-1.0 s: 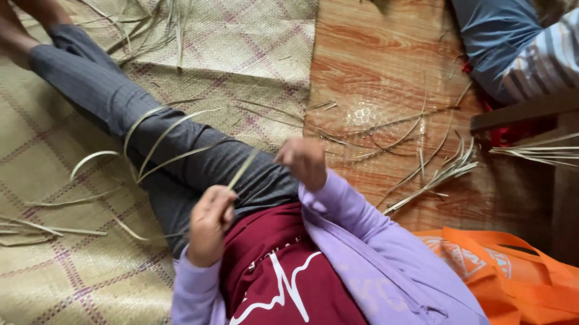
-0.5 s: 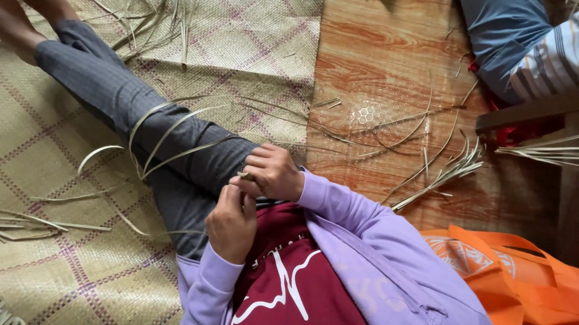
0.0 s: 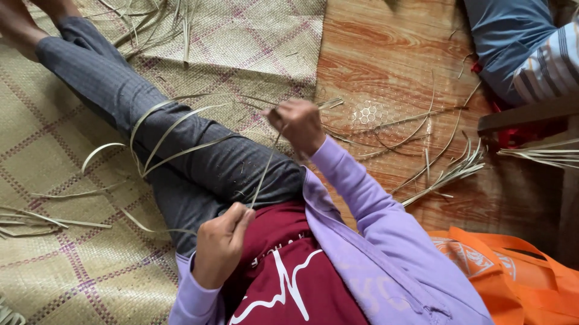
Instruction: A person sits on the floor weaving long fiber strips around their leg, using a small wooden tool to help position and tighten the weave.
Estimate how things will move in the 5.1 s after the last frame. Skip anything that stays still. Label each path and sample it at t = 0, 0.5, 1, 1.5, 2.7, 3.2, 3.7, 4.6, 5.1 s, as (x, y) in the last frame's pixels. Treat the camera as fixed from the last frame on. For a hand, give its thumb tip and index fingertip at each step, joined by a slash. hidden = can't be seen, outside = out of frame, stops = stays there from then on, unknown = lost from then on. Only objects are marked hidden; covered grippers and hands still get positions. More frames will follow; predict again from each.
small flat wooden tool: (284, 129) (318, 92) (262, 182) (278, 136) (293, 123) (272, 137) (247, 154) (351, 101) (299, 105)
long pale fiber strip: (262, 179) (266, 179) (244, 181) (254, 178) (243, 176) (208, 160) (253, 145) (96, 153) (152, 125)
left hand: (251, 214)/(247, 224) (236, 237)/(239, 248) (248, 194)/(248, 196) (236, 226)/(242, 232) (205, 234)/(213, 242) (207, 198)/(207, 192) (242, 168)/(249, 172) (84, 205)/(98, 205) (128, 180)/(139, 181)
right hand: (264, 109)/(281, 122) (310, 63)/(320, 81) (235, 164)/(250, 171) (258, 106)/(274, 120) (277, 91)/(292, 111) (279, 111)/(281, 124) (249, 157)/(256, 166) (334, 93)/(337, 70) (287, 100)/(284, 106)

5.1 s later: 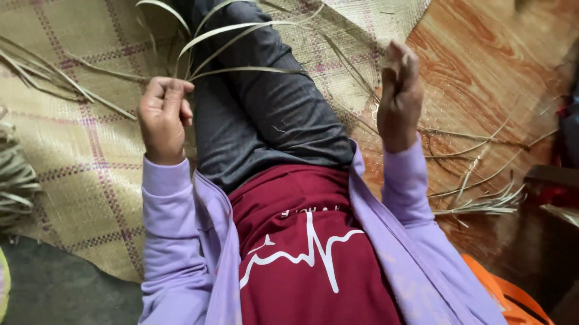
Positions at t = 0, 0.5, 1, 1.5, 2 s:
small flat wooden tool: (393, 79) (369, 85) (349, 90) (330, 94) (310, 146)
long pale fiber strip: (226, 30) (230, 44) (230, 64) (231, 81) (281, 96)
left hand: (178, 81)/(188, 87) (215, 88)/(221, 98) (171, 96)/(179, 102) (220, 114)/(225, 119) (288, 163)/(290, 153)
right hand: (384, 68)/(375, 73) (405, 68)/(407, 44) (350, 92)/(339, 67) (325, 98)/(325, 90) (305, 165)/(304, 159)

